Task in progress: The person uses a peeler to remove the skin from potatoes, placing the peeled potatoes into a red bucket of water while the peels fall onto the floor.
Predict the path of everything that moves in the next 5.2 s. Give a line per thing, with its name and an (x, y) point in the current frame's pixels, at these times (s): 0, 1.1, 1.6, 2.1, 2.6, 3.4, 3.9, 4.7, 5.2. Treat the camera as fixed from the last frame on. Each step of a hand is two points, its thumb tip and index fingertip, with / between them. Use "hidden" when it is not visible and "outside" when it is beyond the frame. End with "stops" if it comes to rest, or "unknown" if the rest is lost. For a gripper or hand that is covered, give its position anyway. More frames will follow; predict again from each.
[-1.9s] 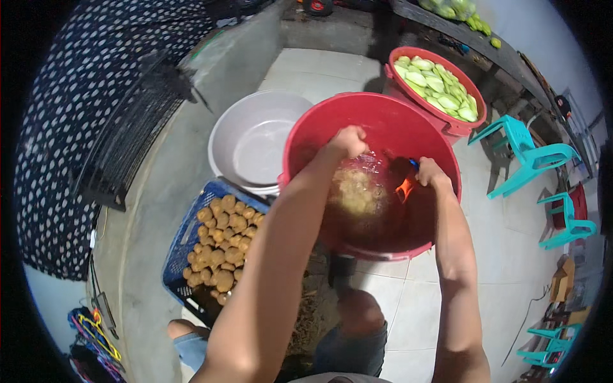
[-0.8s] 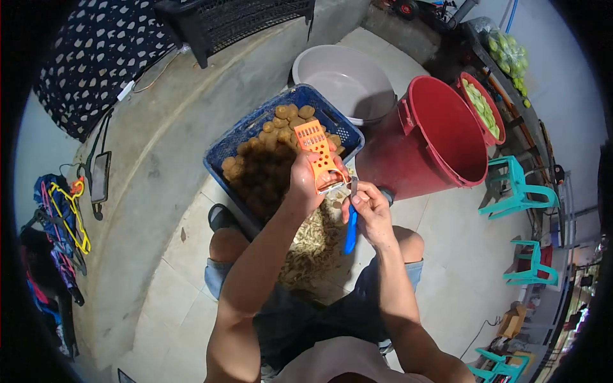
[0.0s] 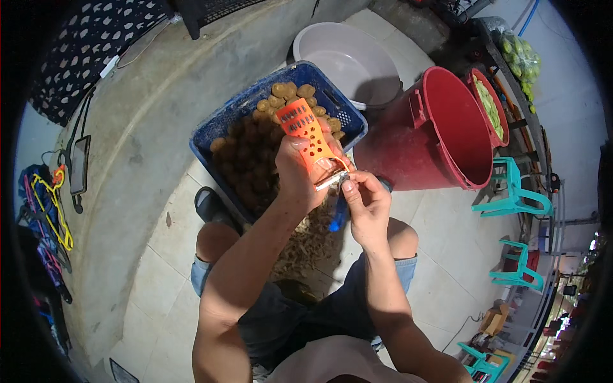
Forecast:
small blue-handled knife: (340, 207) hidden hidden hidden (344, 190) (337, 191) (335, 191) (351, 183) hidden
left hand: (305, 138)/(326, 127) (306, 146)/(324, 132) (304, 148)/(324, 135) stops
right hand: (346, 180)/(344, 179) (351, 174)/(352, 183) (352, 175)/(354, 184) (356, 173)/(357, 184) (350, 176)/(352, 188) (348, 179)/(349, 191) (344, 181)/(344, 191) (357, 173)/(356, 183) (350, 175)/(350, 186)

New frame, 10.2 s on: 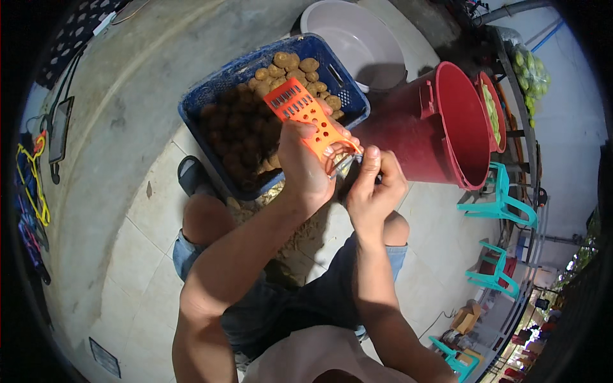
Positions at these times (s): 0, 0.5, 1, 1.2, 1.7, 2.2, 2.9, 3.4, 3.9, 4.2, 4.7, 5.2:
small blue-handled knife: (360, 161) (358, 162) (355, 162) (352, 164) (344, 170) (336, 175) (335, 174) (359, 159) (359, 160) (359, 160) (357, 161) (374, 166)
left hand: (307, 128)/(327, 111) (311, 127)/(330, 111) (305, 123)/(325, 112) (304, 123)/(324, 112) (302, 125)/(321, 110) (302, 122)/(321, 112) (304, 124)/(322, 112) (304, 123)/(322, 109) (303, 124)/(323, 110) (306, 125)/(325, 110) (301, 122)/(321, 109) (298, 118)/(328, 104)
right hand: (368, 151)/(364, 164) (363, 153)/(360, 168) (364, 151)/(361, 164) (358, 155)/(356, 167) (356, 158)/(354, 168) (350, 159)/(348, 173) (345, 163)/(344, 174) (368, 150)/(364, 162) (361, 153)/(359, 166) (370, 150)/(365, 162) (365, 152)/(362, 166) (385, 153)/(377, 173)

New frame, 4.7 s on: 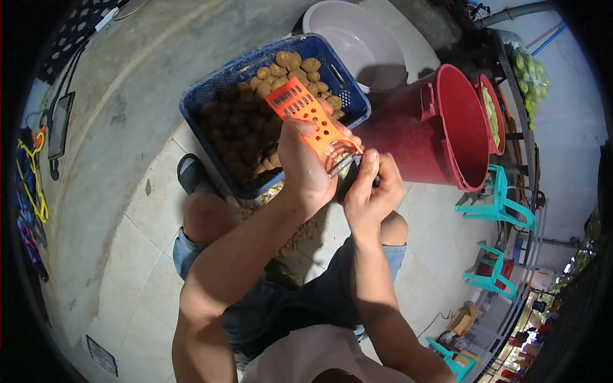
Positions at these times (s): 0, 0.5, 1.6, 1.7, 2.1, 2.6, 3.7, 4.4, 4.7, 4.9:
orange peeler-grater: (310, 123) (315, 120) (316, 119) (316, 121) (314, 125) (317, 129) (311, 123) (322, 111) (313, 118) (313, 116)
small blue-handled knife: (359, 161) (376, 166) (362, 164) (361, 164) (358, 167) hidden (359, 164) (359, 162) stops
left hand: (305, 121)/(325, 108) (303, 117)/(333, 104) (312, 122)/(336, 110) (314, 122)/(337, 111) (311, 122)/(334, 111) (309, 120)/(332, 113) (318, 115)/(330, 105) (314, 111)/(345, 87) (301, 112)/(334, 97) (301, 112)/(333, 97)
right hand: (368, 152)/(364, 166) (388, 154)/(379, 173) (371, 156)/(369, 167) (364, 159)/(363, 171) (361, 162)/(360, 170) (358, 161)/(355, 171) (369, 158)/(364, 173) (372, 151)/(367, 169) (368, 150)/(364, 162) (368, 150)/(365, 164)

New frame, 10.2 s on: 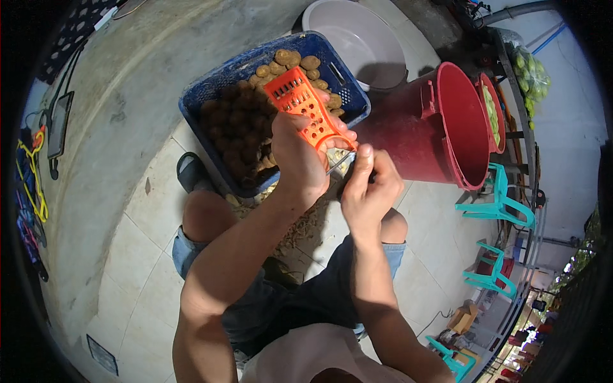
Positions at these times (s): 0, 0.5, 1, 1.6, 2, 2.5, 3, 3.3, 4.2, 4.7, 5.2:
orange peeler-grater: (306, 112) (303, 110) (309, 108) (312, 109) (316, 108) (317, 110) (310, 110) (312, 110) (316, 108) (335, 114) (334, 112)
left hand: (302, 111)/(325, 97) (306, 103)/(320, 90) (294, 95)/(329, 79) (296, 107)/(337, 83) (301, 108)/(338, 83) (300, 110)/(338, 84) (294, 109)/(331, 83) (294, 108)/(329, 83) (312, 106)/(333, 75) (344, 134)/(345, 79) (343, 128)/(337, 74)
right hand: (361, 151)/(357, 164) (369, 149)/(363, 171) (370, 148)/(365, 171) (366, 151)/(362, 162) (356, 156)/(356, 170) (351, 159)/(349, 170) (359, 151)/(356, 166) (355, 154)/(353, 170) (368, 145)/(363, 170) (367, 146)/(364, 169) (361, 152)/(359, 166)

